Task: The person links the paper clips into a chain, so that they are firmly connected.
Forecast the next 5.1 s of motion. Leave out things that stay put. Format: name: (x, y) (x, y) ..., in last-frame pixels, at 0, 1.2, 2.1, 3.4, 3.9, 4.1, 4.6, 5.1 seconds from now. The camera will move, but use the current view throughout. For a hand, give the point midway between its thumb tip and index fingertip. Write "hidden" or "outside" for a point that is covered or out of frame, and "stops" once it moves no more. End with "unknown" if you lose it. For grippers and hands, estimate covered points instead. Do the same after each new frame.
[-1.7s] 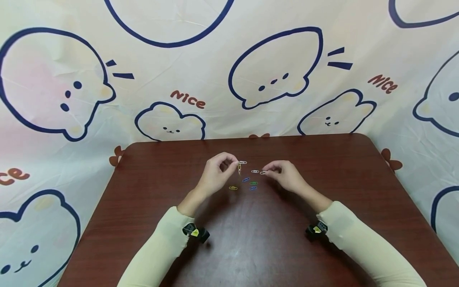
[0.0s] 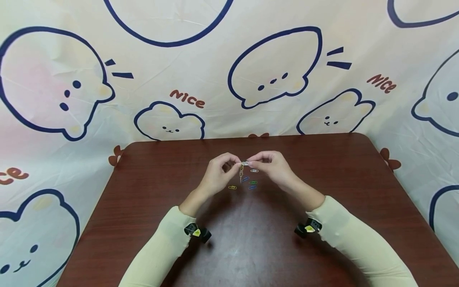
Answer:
right hand: (243, 162) (247, 160) (247, 160) (244, 161) (252, 163) (254, 164) (252, 166) (251, 167)

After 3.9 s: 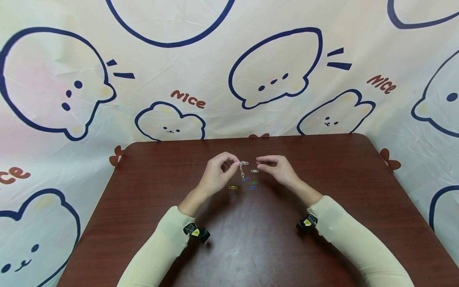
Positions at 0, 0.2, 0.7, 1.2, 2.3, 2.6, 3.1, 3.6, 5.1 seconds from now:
white paper clip: (255, 171) (255, 171) (255, 171) (255, 171) (255, 171) (255, 171) (255, 170) (257, 165) (246, 162)
right hand: (253, 163) (254, 164) (253, 166) (251, 167) (250, 169) (250, 171) (252, 172) (255, 166) (243, 161)

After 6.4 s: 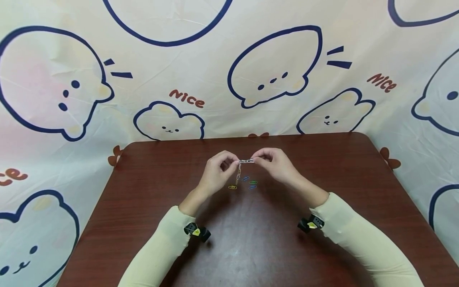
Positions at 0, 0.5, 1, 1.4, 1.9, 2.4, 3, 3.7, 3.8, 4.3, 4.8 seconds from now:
paper clip chain: (239, 173) (240, 172) (245, 171) (252, 171) (249, 171) (241, 173) (232, 173) (222, 173) stops
white paper clip: (250, 161) (250, 160) (250, 159) (251, 159) (247, 160) (244, 160) (234, 161) (224, 161) stops
left hand: (234, 162) (235, 165) (235, 166) (237, 163) (239, 161) (234, 162) (223, 163) (214, 162) stops
right hand: (248, 160) (248, 157) (248, 157) (249, 157) (245, 158) (245, 160) (252, 168) (252, 179) (252, 180) (250, 181) (248, 183)

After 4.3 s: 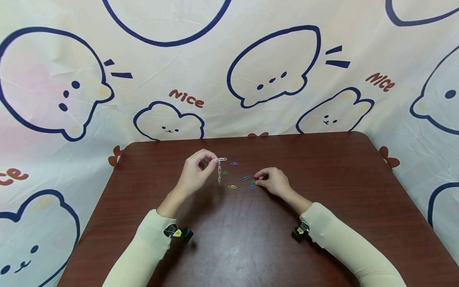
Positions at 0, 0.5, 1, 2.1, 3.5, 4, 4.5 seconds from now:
paper clip chain: (219, 171) (221, 171) (223, 172) (224, 170) (231, 173) stops
white paper clip: (222, 159) (224, 160) (224, 160) (226, 158) (233, 162) stops
green paper clip: (252, 182) (252, 182) (252, 183) (252, 166) (234, 159) (234, 161) (237, 162)
left hand: (212, 160) (214, 161) (215, 160) (216, 159) (224, 162) stops
right hand: (250, 180) (248, 182) (249, 183) (250, 166) (232, 159) stops

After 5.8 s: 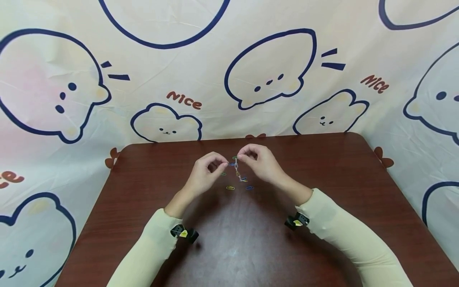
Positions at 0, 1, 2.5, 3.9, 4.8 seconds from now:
paper clip chain: (237, 171) (227, 174) (202, 176) (205, 176) (207, 178)
green paper clip: (235, 158) (227, 159) (203, 163) stops
blue paper clip: (250, 188) (250, 188) (250, 188) (249, 189) (240, 170)
left hand: (223, 164) (219, 160) (193, 164) stops
right hand: (233, 156) (225, 159) (250, 184) (244, 188) (238, 170)

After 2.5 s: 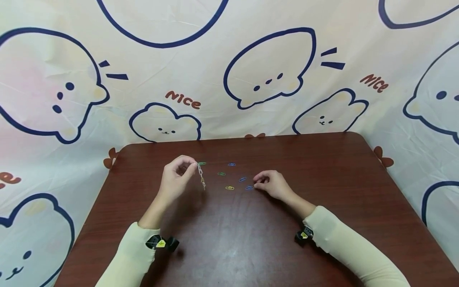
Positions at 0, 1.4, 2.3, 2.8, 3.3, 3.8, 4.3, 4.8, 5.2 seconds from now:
blue paper clip: (250, 188) (248, 189) (240, 170) (230, 163) (214, 161) (208, 163) (210, 163) stops
right hand: (249, 184) (244, 187) (237, 170) (228, 164) (212, 162) (205, 163) (209, 163) stops

